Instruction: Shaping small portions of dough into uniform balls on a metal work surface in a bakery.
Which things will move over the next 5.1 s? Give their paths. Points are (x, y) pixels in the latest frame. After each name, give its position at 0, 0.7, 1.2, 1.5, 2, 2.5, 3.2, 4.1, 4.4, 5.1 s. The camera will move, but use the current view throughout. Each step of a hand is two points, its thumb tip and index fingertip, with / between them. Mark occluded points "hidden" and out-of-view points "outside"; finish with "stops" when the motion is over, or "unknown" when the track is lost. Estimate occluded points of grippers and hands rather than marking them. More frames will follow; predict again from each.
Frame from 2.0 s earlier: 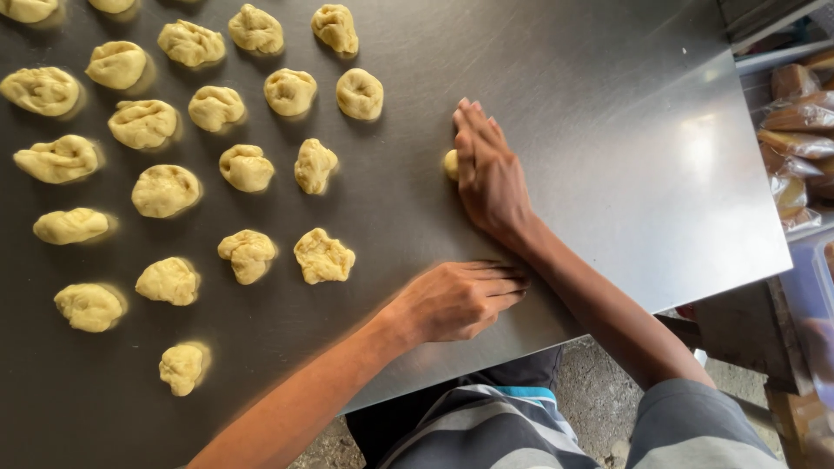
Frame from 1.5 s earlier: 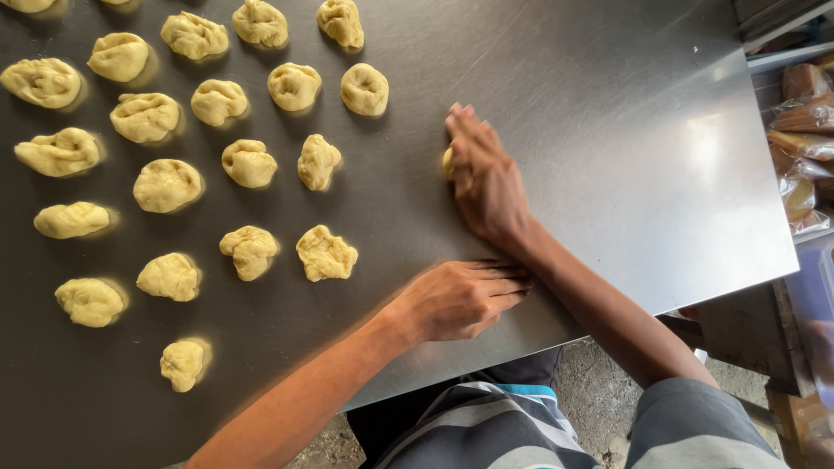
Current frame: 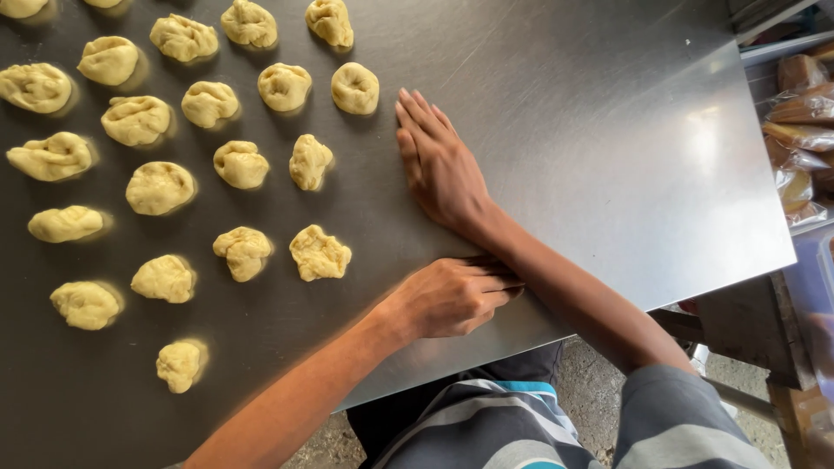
small yellow dough ball: hidden (444, 161) (443, 163) hidden hidden hidden hidden (434, 142) (434, 146) (434, 154)
left hand: (498, 301)/(520, 288) (495, 303)/(522, 287) (501, 301)/(514, 296) (503, 298)/(505, 301) (504, 299)/(514, 299) (495, 301)/(519, 287) (494, 304)/(517, 290) (505, 297)/(515, 296) (500, 301)/(511, 299) (495, 306)/(520, 290)
right hand: (401, 135)/(395, 103) (450, 131)/(448, 100) (447, 148)/(441, 118) (394, 140)/(389, 107) (398, 137)/(393, 105) (408, 117)/(407, 86) (403, 159)/(393, 124) (434, 101)/(431, 74) (420, 160)/(414, 130) (442, 117)/(436, 89)

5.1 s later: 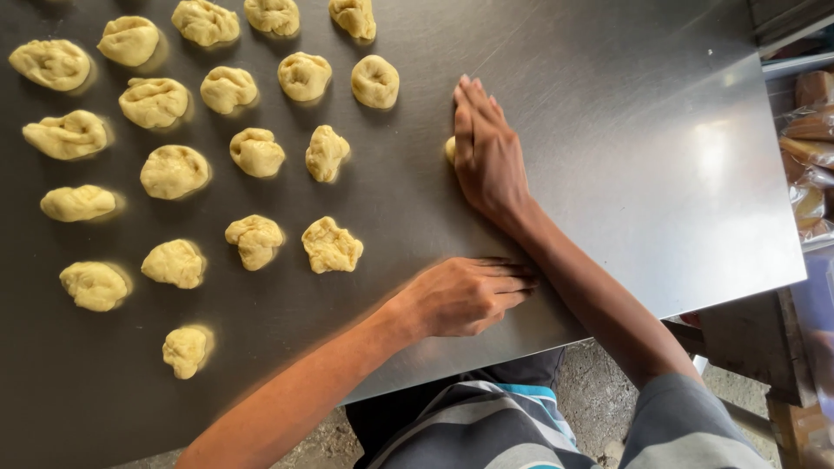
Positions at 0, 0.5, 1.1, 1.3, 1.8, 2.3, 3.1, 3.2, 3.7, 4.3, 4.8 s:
left hand: (506, 307)/(531, 292) (513, 300)/(526, 298) (506, 304)/(529, 292) (504, 304)/(528, 293) (507, 304)/(529, 293) (515, 300)/(527, 300) (503, 302)/(526, 295) (503, 303)/(524, 296) (504, 303)/(529, 294) (511, 306)/(514, 307) (517, 299)/(506, 308)
right hand: (463, 114)/(458, 85) (479, 125)/(476, 99) (452, 101)/(451, 76) (434, 148)/(433, 113) (424, 111)/(422, 81) (440, 93)/(432, 70) (421, 152)/(413, 117) (455, 159)/(450, 127) (424, 159)/(416, 125) (421, 165)/(416, 130) (410, 118)/(410, 87)

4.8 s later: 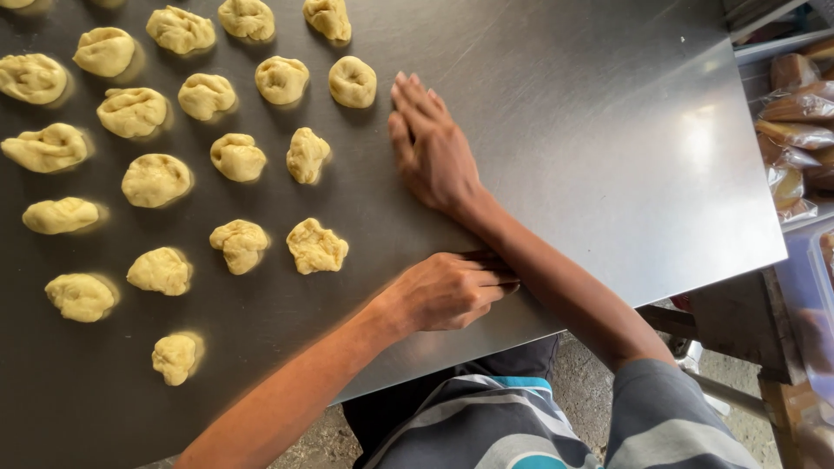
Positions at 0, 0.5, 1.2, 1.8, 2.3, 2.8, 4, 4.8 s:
left hand: (503, 290)/(493, 300) (491, 298)/(516, 287) stops
right hand: (390, 117)/(389, 86) (429, 82)/(425, 62) (390, 120)/(395, 77) (386, 124)/(388, 85) (399, 92)/(400, 66) (431, 83)/(433, 60) (399, 84)/(405, 62) (392, 139)/(392, 102)

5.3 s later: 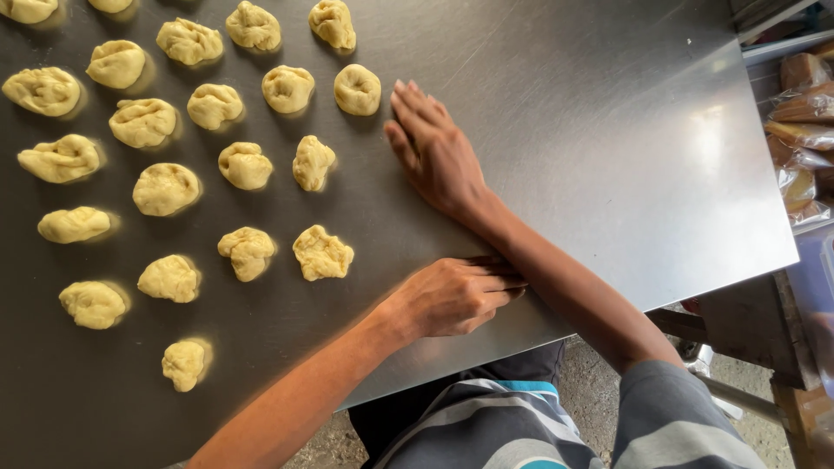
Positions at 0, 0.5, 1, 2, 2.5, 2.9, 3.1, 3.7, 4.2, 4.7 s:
small yellow dough ball: hidden hidden (426, 136) hidden hidden hidden hidden (448, 171) stops
left hand: (496, 300)/(522, 289) (496, 303)/(523, 288) (504, 298)/(517, 295) (497, 300)/(521, 288) (506, 298)/(497, 306) (508, 297)/(506, 304) (506, 297)/(507, 302) (496, 297)/(520, 294) stops
right hand: (388, 129)/(392, 90) (403, 100)/(403, 75) (420, 93)/(420, 73) (427, 148)/(427, 116) (399, 153)/(403, 118) (390, 117)/(392, 89) (407, 165)/(402, 132) (445, 185)/(439, 154) (438, 191)/(425, 158) (442, 191)/(426, 163)

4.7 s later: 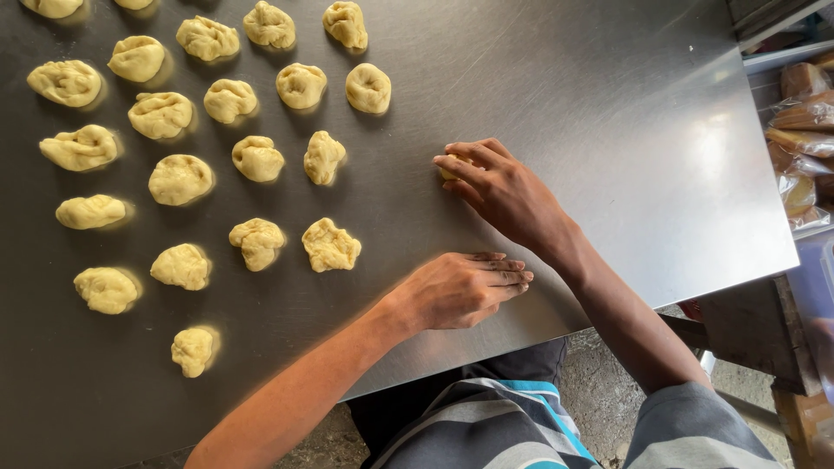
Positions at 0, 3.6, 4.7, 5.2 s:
right hand: (449, 186)/(434, 159) outside (347, 125)/(341, 58) (344, 124)/(349, 97)

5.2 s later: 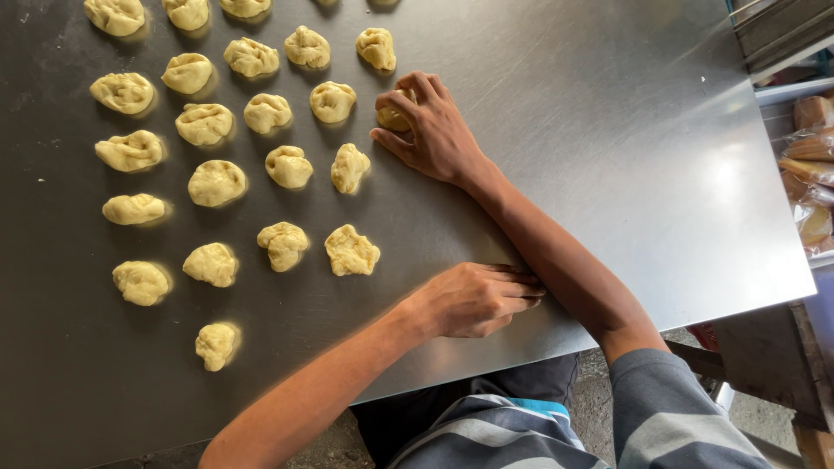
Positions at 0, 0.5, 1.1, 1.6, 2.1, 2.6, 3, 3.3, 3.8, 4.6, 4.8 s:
round yellow dough piece: (396, 111) (417, 116) (430, 135) (441, 152) (469, 185) (497, 218) (503, 206) (489, 181) hidden hidden hidden
right hand: (371, 134)/(377, 110) (420, 112)/(407, 102) (414, 120)/(412, 111) (438, 141)/(419, 108) (440, 189)/(429, 166) (496, 234)/(497, 212) (502, 191)/(497, 171) (501, 119)/(484, 118) (426, 157)/(416, 158) (431, 169)/(423, 146) (461, 194)/(452, 168)

